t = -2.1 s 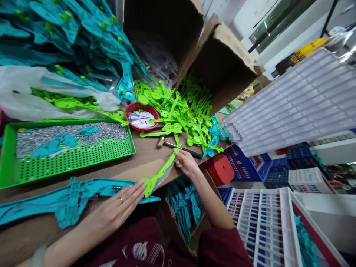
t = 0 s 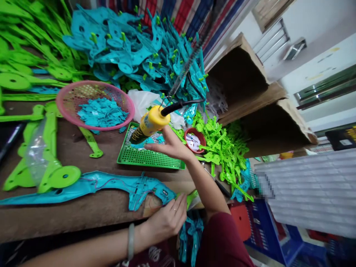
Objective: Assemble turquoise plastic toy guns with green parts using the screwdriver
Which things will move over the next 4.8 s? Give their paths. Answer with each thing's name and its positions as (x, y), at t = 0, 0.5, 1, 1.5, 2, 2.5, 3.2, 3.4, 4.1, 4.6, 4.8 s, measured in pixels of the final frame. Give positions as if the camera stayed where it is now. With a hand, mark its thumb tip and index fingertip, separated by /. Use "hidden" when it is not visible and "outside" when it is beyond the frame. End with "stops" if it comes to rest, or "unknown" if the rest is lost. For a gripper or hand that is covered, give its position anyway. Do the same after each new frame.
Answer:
yellow electric screwdriver: (149, 125) (149, 125) (175, 129) (199, 132) (185, 130) (189, 135) (181, 135) (180, 136) (224, 216) (229, 188) (189, 139)
green curved arm piece with round disc end: (189, 199) (192, 198) (190, 198) (189, 197) (188, 196) (186, 194) (185, 193) (185, 194) (187, 193) (182, 199) (183, 196)
left hand: (181, 217)/(187, 204) (182, 216)/(187, 203) (181, 215)/(186, 203) (180, 214)/(186, 203) (181, 212)/(186, 200) (177, 210)/(184, 199) (177, 209)/(183, 199) (177, 209)/(183, 199) (171, 208)/(179, 200) (171, 207)/(181, 197) (172, 206)/(181, 196)
right hand: (145, 145)/(149, 119) (155, 148)/(153, 132) unknown

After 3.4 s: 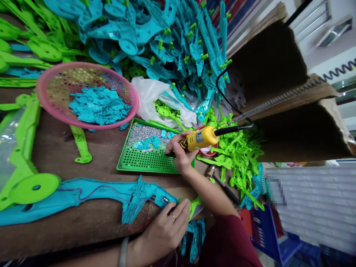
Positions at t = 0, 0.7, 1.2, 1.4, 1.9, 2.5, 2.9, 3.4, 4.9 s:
yellow electric screwdriver: (193, 141) (245, 250) (261, 226) (206, 147) (197, 141) (257, 221) (235, 208) (209, 146) (244, 194)
green curved arm piece with round disc end: (194, 205) (195, 204) (189, 211) (191, 207) (191, 206) (196, 203) (192, 206) (192, 205) (194, 212)
left hand: (184, 223)/(191, 211) (178, 222)/(186, 212) (178, 220)/(188, 209) (178, 218)/(188, 207) (178, 218)/(189, 206) (177, 221)/(187, 211) (176, 220)/(187, 211) (178, 219)/(189, 207) (174, 234)/(185, 222)
right hand: (173, 141)/(181, 135) (214, 238)/(225, 225) (212, 212)/(215, 194) (191, 147)/(196, 138) (179, 142)/(185, 134) (231, 208)/(241, 204) (220, 209)/(228, 199) (190, 146)/(197, 138) (234, 185)/(241, 185)

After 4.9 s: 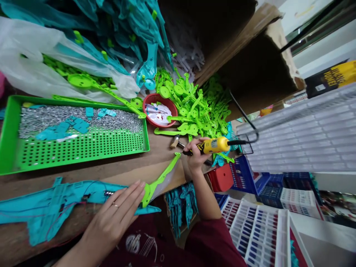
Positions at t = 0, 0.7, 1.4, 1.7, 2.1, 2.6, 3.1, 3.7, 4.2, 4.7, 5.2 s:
yellow electric screwdriver: (207, 147) hidden (145, 84) (140, 89) (137, 85) (215, 144) (206, 143) hidden hidden hidden hidden
long turquoise toy body shell: (53, 208) (53, 208) (53, 208) (53, 208) (53, 208) (53, 208) (53, 208) (75, 197) (80, 193) (80, 195) (78, 198)
green curved arm piece with round disc end: (159, 180) (154, 184) (154, 184) (156, 180) (158, 180) (160, 179) (161, 179) (169, 170) stops
thin red wire: hidden (57, 240) (57, 240) (57, 240) (57, 240) (57, 240) (57, 240) hidden hidden (94, 235) (98, 221)
left hand: (136, 207)/(146, 192) (112, 130)/(115, 127) (132, 156)/(131, 138) (150, 220)/(154, 200) (146, 205)/(156, 186) (138, 215)/(153, 192) (138, 213)/(154, 191) (54, 228)/(79, 205) (90, 203)/(91, 201) (72, 211)/(81, 201) (80, 193)/(78, 176)
right hand: (195, 141)/(203, 139) (160, 110)/(177, 82) (147, 105)/(158, 99) (143, 105)/(153, 101) (146, 104)/(156, 99) (199, 142)/(206, 140) (190, 146)/(195, 140) (6, 85)/(35, 75) (57, 148)/(76, 120) (111, 225)/(102, 217) (123, 245)/(118, 242)

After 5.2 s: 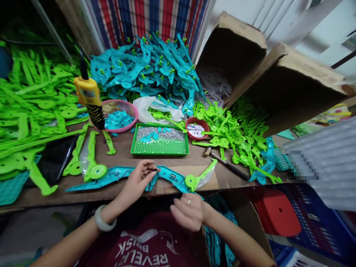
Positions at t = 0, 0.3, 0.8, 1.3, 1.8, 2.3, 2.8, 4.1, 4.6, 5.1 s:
long turquoise toy body shell: (150, 177) (150, 174) (152, 172) (149, 171) (151, 170) (151, 170) (151, 169) (154, 175) (154, 170) (156, 169)
thin red wire: (162, 185) (158, 175) (154, 186) (150, 185) (150, 184) (153, 186) (153, 186) (164, 195) (157, 180) (162, 169)
left hand: (155, 171)/(154, 163) (157, 167)/(155, 157) (155, 169)/(156, 162) (154, 169)/(156, 162) (150, 172)/(153, 168) (152, 175)/(157, 175) (153, 175)/(156, 176) (154, 177)/(159, 178) (156, 175)/(161, 172) (156, 175)/(163, 172)
right hand: (174, 207)/(170, 205) (163, 171)/(160, 172) (156, 167)/(159, 167) (159, 171)/(155, 171) (161, 163)/(159, 166) (159, 164)/(159, 166) (159, 166)/(158, 166) (173, 190)/(171, 183) (162, 185)/(157, 180) (171, 180)/(167, 178)

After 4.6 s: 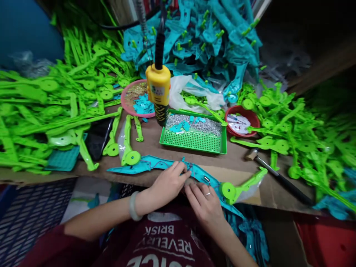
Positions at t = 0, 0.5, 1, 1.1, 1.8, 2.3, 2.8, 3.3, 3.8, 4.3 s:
long turquoise toy body shell: (182, 170) (185, 170) (183, 175) stops
thin red wire: (186, 185) (193, 176) (209, 174) (210, 174) (194, 208) (193, 187) (193, 179) (201, 178) (198, 180) (197, 180)
left hand: (184, 177)/(190, 173) (184, 177)/(192, 175) (186, 177)/(190, 178) (186, 177)/(190, 179) (187, 177)/(194, 176) (187, 178)/(187, 180) (186, 180)/(188, 181) (188, 190)/(198, 182) (187, 180)/(195, 181) (185, 179)/(194, 180)
right hand: (191, 193)/(186, 184) (203, 189)/(198, 186) (222, 190)/(220, 193) (224, 195)/(222, 198) (208, 200)/(203, 193) (189, 212)/(196, 197) (200, 186)/(195, 180) (209, 180)/(206, 180) (200, 204)/(199, 191) (203, 193)/(199, 186)

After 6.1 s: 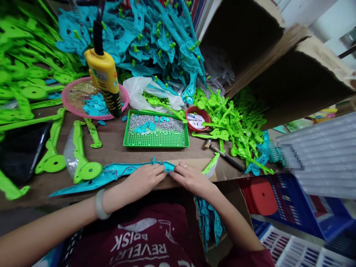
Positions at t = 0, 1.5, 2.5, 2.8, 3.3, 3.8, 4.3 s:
left hand: (160, 177)/(166, 176) (160, 179)/(170, 177) (161, 177)/(169, 175) (161, 177)/(168, 177) (161, 176)/(167, 178) (163, 177)/(167, 175) (161, 186)/(164, 176)
right hand: (174, 178)/(172, 173) (176, 167)/(174, 169) (187, 183)/(182, 181) (187, 183)/(181, 181) (186, 184)/(181, 178) (185, 185)/(181, 181) (185, 181)/(183, 182)

